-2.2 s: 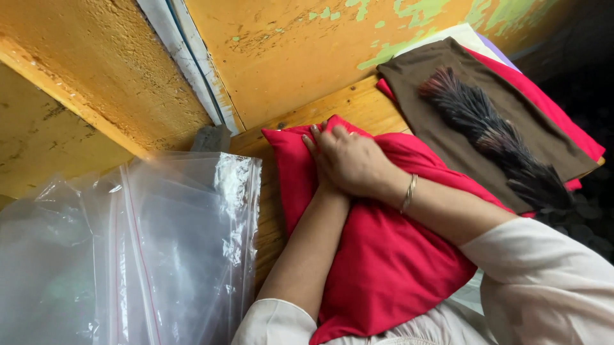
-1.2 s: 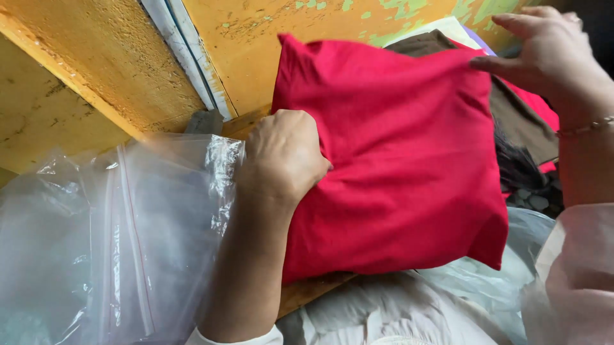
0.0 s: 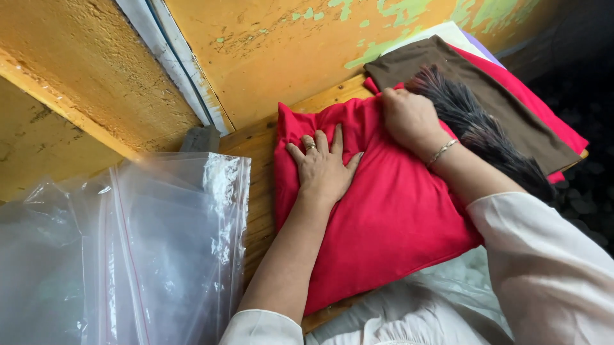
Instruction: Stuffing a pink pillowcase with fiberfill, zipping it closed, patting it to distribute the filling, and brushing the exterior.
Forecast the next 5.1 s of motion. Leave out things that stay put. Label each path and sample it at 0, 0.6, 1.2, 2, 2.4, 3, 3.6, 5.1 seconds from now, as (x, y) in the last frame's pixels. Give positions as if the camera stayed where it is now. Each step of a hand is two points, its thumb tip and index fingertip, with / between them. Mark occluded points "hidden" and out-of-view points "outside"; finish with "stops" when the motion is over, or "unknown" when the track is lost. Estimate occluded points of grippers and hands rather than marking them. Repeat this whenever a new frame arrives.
pink stuffed pillow: (369, 196) (374, 189) (390, 187) (365, 203) (380, 214) (409, 206) (399, 200) (400, 193)
left hand: (359, 157)/(337, 130) (315, 132)/(296, 136) (355, 182)/(313, 133) (341, 169)/(328, 153) (321, 171)/(303, 164) (342, 186)/(323, 181) (363, 168)/(360, 144) (366, 198)/(376, 171)
right hand: (381, 113)/(383, 114) (436, 170)/(455, 134) (403, 91)/(430, 71) (351, 151)/(343, 144) (450, 193)/(471, 136) (450, 104)/(456, 57) (381, 156)/(388, 125) (373, 127)/(362, 82)

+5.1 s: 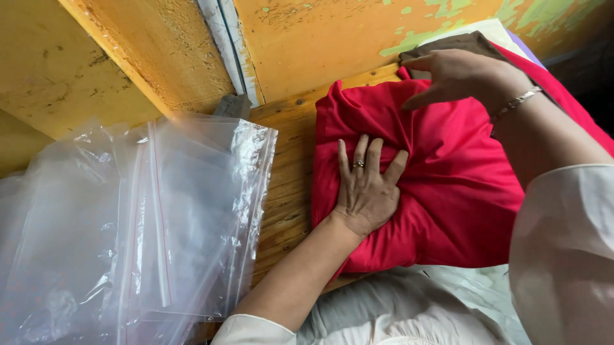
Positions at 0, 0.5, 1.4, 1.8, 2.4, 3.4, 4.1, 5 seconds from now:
pink stuffed pillow: (422, 177) (416, 186) (402, 177) (388, 190) (393, 186) (383, 202) (391, 168) (400, 169)
left hand: (387, 179)/(401, 152) (402, 187)/(394, 164) (386, 158)/(371, 129) (335, 132)/(328, 129) (309, 122)/(290, 126) (386, 171)/(364, 132) (412, 221)/(385, 165) (307, 171)/(309, 132)
right hand: (404, 111)/(398, 67) (380, 141)/(384, 132) (352, 123)/(356, 111) (369, 143)/(353, 109) (395, 92)/(399, 66) (361, 153)/(371, 144) (432, 190)/(449, 151) (464, 202)/(463, 197)

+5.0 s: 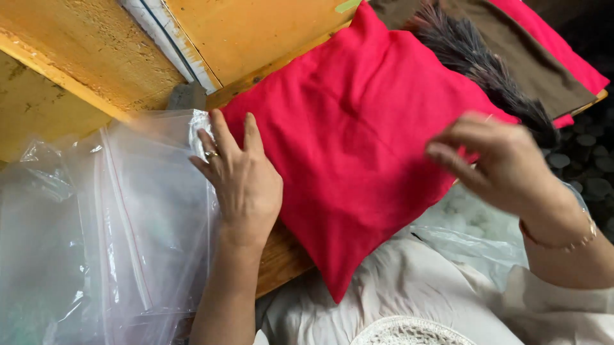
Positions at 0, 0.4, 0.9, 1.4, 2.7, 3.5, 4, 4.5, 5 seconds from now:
pink stuffed pillow: (355, 139) (343, 149) (350, 147) (360, 155) (356, 159) (347, 166) (347, 166) (347, 152) (345, 162)
dark feather duster: (485, 72) (485, 72) (485, 72) (485, 72) hidden (377, 118) (354, 139) (385, 170) (445, 170)
left hand: (258, 157)/(252, 115) (288, 161)/(286, 134) (355, 182)/(325, 136) (346, 176)/(325, 146) (290, 98)/(279, 86) (324, 112)/(289, 84) (325, 113)/(294, 83) (328, 109)/(289, 83) (316, 102)/(286, 62)
right hand: (422, 165)/(423, 159) (421, 134)/(445, 143) (366, 160)/(363, 116) (429, 80)/(426, 61) (410, 39)/(406, 24) (402, 125)/(375, 108) (381, 135)/(353, 114) (423, 172)/(395, 136) (451, 190)/(469, 143)

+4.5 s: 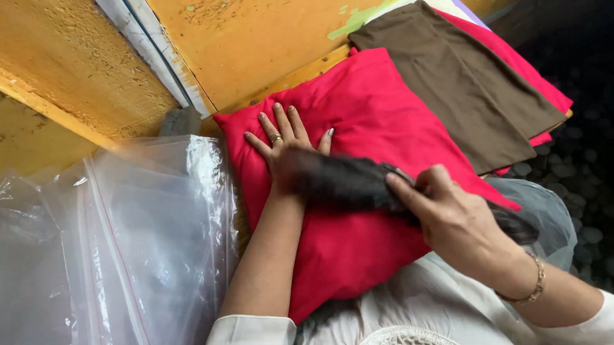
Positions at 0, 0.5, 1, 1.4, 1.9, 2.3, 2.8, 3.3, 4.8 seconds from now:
pink stuffed pillow: (350, 172) (350, 183) (358, 163) (360, 167) (358, 174) (360, 172) (356, 170) (370, 181) hidden
dark feather duster: (398, 192) (449, 188) (460, 34) (393, 184) (395, 140) (472, 80) (477, 138) (475, 89) (478, 102)
left hand: (330, 132)/(290, 107) (319, 125)/(287, 86) (293, 166)/(265, 168) (338, 107)/(290, 68) (327, 134)/(296, 104) (331, 135)/(295, 105) (327, 128)/(290, 101) (279, 113)/(273, 120) unknown
right hand: (431, 191)/(404, 158) (457, 207)/(467, 161) (451, 58)/(466, 31) (403, 179)/(375, 164) (416, 137)/(397, 116) (469, 94)/(462, 74) (493, 149)/(489, 129) (496, 117)/(493, 90) (481, 115)/(470, 94)

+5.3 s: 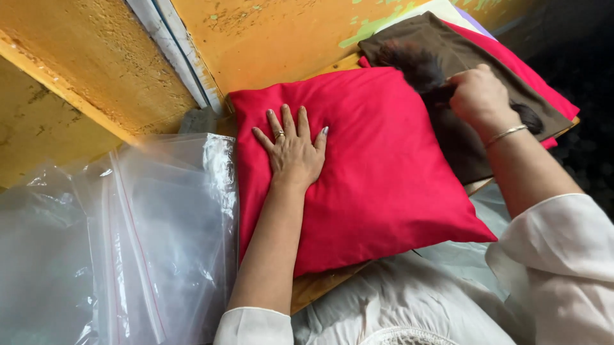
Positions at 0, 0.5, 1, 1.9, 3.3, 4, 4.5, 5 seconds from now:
pink stuffed pillow: (350, 172) (349, 174) (357, 167) (341, 183) (338, 187) (357, 157) (352, 168) (348, 169)
dark feather duster: (446, 88) (453, 130) (440, 111) (444, 109) (439, 165) (396, 187) (371, 154) (403, 121)
left hand: (324, 132)/(300, 110) (325, 134)/(299, 113) (278, 125)/(279, 119) (320, 119)/(294, 99) (281, 114)/(258, 102) (332, 142)/(304, 114) (340, 143)/(310, 118) (340, 146)/(315, 124)
right hand: (450, 99)/(437, 89) (468, 139)/(463, 136) (459, 141)/(450, 116) (474, 134)/(461, 112) (441, 200)/(440, 150) (420, 181)/(395, 159) (394, 155)/(370, 134) (424, 132)/(407, 114)

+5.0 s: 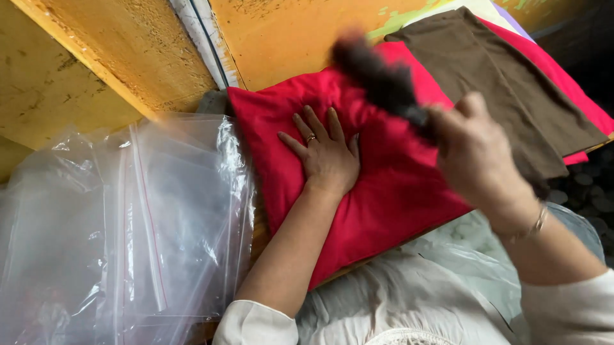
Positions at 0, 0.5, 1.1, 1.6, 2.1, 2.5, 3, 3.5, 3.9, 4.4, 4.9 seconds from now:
pink stuffed pillow: (360, 163) (361, 166) (370, 153) (362, 152) (362, 157) (355, 159) (363, 152) (365, 177) (352, 172) (357, 165) (357, 164)
dark feather duster: (420, 117) (460, 160) (414, 231) (376, 209) (396, 76) (402, 102) (473, 116) (473, 116) (473, 116) (473, 116) (513, 101)
left hand: (354, 138)/(331, 114) (359, 112)/(325, 95) (390, 233)/(327, 178) (391, 237)/(364, 191) (391, 238)/(365, 188) (390, 240)/(363, 189) (387, 238)/(351, 187) (321, 213)/(327, 225) (363, 249)/(340, 208) (283, 218)/(280, 168) (374, 210)/(334, 168)
right hand: (442, 132)/(427, 111) (490, 180)/(472, 147) (448, 237)/(423, 213) (412, 189)/(378, 174) (422, 80)/(413, 74) (426, 109)/(407, 96) (474, 105)/(495, 80) (466, 201)/(484, 213) (414, 137)/(429, 92) (528, 132)/(535, 118) (547, 117)/(555, 119)

